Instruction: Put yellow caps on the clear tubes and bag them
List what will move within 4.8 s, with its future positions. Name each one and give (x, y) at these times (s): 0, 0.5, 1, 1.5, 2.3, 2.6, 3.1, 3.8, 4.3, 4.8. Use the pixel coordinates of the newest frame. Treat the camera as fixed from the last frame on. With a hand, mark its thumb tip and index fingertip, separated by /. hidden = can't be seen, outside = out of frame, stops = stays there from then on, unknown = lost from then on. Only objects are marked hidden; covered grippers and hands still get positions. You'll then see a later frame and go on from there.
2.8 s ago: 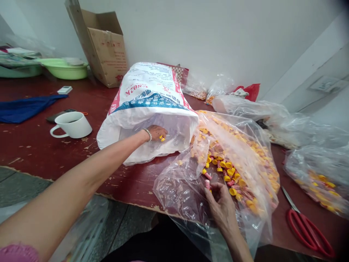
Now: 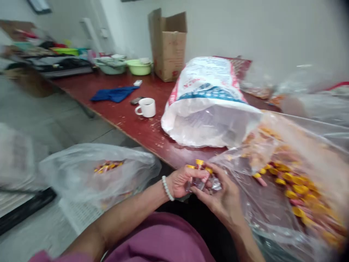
pair of clear tubes with yellow caps: (195, 172) (109, 166) hidden hidden hidden hidden hidden hidden hidden hidden
yellow cap with red-patterned stem: (208, 173) (115, 165) hidden hidden hidden hidden hidden hidden hidden hidden
yellow cap with red-patterned stem: hidden hidden hidden (249, 179) (239, 168) (235, 171) (209, 172) (207, 116) (211, 126) (204, 156)
clear plastic tube: hidden hidden hidden hidden (211, 166) (214, 176) (208, 177) (206, 119) (205, 137) (203, 164)
yellow cap with red-patterned stem: hidden hidden hidden hidden hidden hidden hidden hidden (257, 174) (230, 170)
left hand: (215, 174)/(216, 175) (118, 166)/(119, 162) (138, 160)/(140, 158) (210, 132)/(208, 130) (221, 175)/(229, 164) (227, 190)/(236, 179) (226, 164)/(221, 174) (220, 120)/(217, 120) (219, 126)/(217, 125) (224, 165)/(216, 164)

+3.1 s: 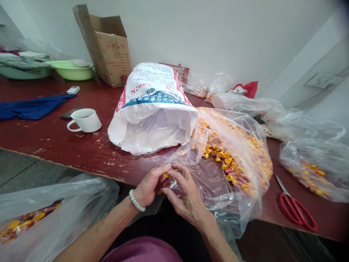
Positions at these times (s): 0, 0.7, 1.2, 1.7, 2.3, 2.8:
yellow cap with red-patterned stem: (164, 177) (159, 121) (167, 129) (158, 162) (161, 179) (165, 179)
clear plastic tube: (161, 184) (157, 124) (157, 143) (157, 172) (157, 190) (162, 189)
yellow cap with red-patterned stem: hidden hidden (207, 162) (181, 168) (174, 176) (176, 179)
clear plastic tube: hidden hidden hidden (164, 171) (168, 190) (171, 190)
left hand: (176, 164)/(175, 175) (170, 123)/(168, 123) (173, 128)/(172, 127) (175, 166)/(170, 167) (175, 184)/(178, 182) (182, 183)/(185, 181)
right hand: (175, 186)/(172, 171) (210, 155)/(207, 153) (210, 160)/(210, 158) (188, 168)/(186, 161) (166, 200)/(179, 165) (175, 193)/(181, 169)

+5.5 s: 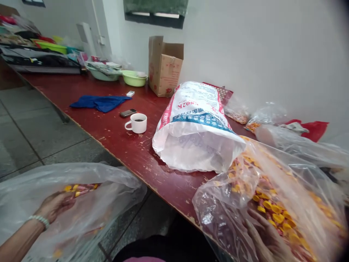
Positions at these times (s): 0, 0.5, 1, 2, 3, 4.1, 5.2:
clear plastic tube: hidden hidden hidden hidden (199, 148) (219, 224) (224, 235)
yellow cap with red-patterned stem: hidden hidden hidden hidden hidden (258, 220) (230, 226)
left hand: (80, 193)/(81, 192) (185, 165)/(189, 167) (222, 161)/(225, 162) (217, 151)/(215, 150) (210, 152)/(206, 150) (240, 249)/(241, 232) (246, 248)/(238, 235)
right hand: (253, 221)/(253, 212) (256, 226)/(258, 220) (260, 231)/(261, 224) (262, 230)/(262, 222) (296, 238)/(286, 225) (274, 229)/(270, 229) (288, 254)/(290, 248)

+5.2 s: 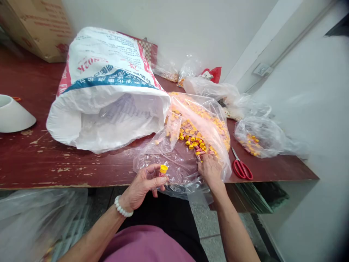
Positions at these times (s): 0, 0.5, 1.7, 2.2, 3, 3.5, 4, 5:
clear plastic tube: (160, 180) (162, 182) (164, 182) (166, 182) (159, 184) (158, 186) (160, 188) (156, 187)
yellow cap with red-patterned stem: (163, 171) (165, 173) (166, 173) (169, 175) (160, 177) (159, 176) (161, 179) (156, 177)
yellow cap with red-patterned stem: hidden hidden hidden (180, 160) (167, 178) (165, 176) stops
left hand: (174, 178)/(172, 172) (175, 179)/(174, 174) (176, 179)/(173, 173) (179, 181)/(179, 174) (180, 183)/(178, 183) (178, 187)/(177, 182) (178, 189)/(177, 183) (179, 183)/(177, 178)
right hand: (206, 161)/(207, 157) (213, 164)/(209, 160) (204, 153)/(201, 151) (187, 158)/(188, 157) (163, 199)/(168, 172) (161, 205)/(167, 166) (160, 202)/(163, 173) (205, 167)/(224, 150)

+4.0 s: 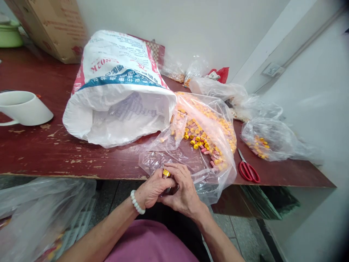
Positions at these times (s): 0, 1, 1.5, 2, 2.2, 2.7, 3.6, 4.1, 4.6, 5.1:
clear plastic tube: (165, 183) (161, 182) (158, 182) (158, 181) (161, 180) (152, 181) (152, 184) (155, 182) (160, 180) (144, 186)
yellow cap with red-patterned stem: (166, 174) (161, 172) (157, 172) (158, 172) (160, 172) (150, 170) (151, 172) (155, 171) (159, 169) (143, 173)
yellow cap with red-patterned stem: (169, 172) (168, 172) (164, 172) (165, 172) (167, 170) (157, 176) (157, 179) (161, 178) (165, 177) (149, 183)
left hand: (182, 185)/(182, 179) (183, 179)/(181, 174) (178, 176)/(175, 173) (178, 177)/(175, 173) (180, 173)/(177, 177) (169, 167)/(170, 176) (169, 169)/(169, 178) (171, 170)/(171, 179) (174, 169)/(174, 177) (159, 174)/(160, 180)
right hand: (164, 196)/(168, 169) (209, 165)/(229, 149) (220, 149)/(219, 144) (232, 165)/(242, 160) (229, 170)/(240, 160) (213, 165)/(218, 152) (201, 148)/(196, 145) (196, 148)/(196, 146) (284, 131)/(298, 126) (219, 155)/(215, 152)

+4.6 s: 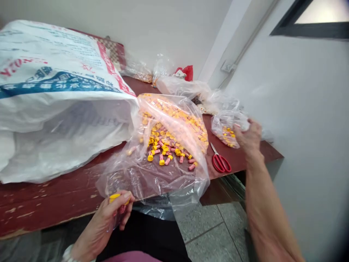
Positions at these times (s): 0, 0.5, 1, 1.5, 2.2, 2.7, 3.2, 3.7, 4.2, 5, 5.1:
clear plastic tube: (116, 213) (87, 233) hidden hidden hidden hidden hidden hidden hidden hidden hidden
yellow cap with red-patterned stem: (114, 198) (85, 214) hidden hidden hidden hidden hidden hidden hidden hidden hidden
yellow cap with red-patterned stem: (123, 205) (96, 225) hidden hidden hidden hidden hidden hidden hidden hidden hidden
clear plastic tube: hidden hidden hidden hidden hidden hidden (90, 198) (105, 206) (117, 202) (104, 210) (104, 210)
yellow cap with red-patterned stem: hidden hidden hidden hidden hidden hidden hidden hidden (141, 172) (112, 200) (112, 199)
left hand: (135, 192)/(138, 200) (112, 207)/(114, 214) outside unknown
right hand: (240, 123)/(249, 117) (186, 160)/(183, 157) unknown

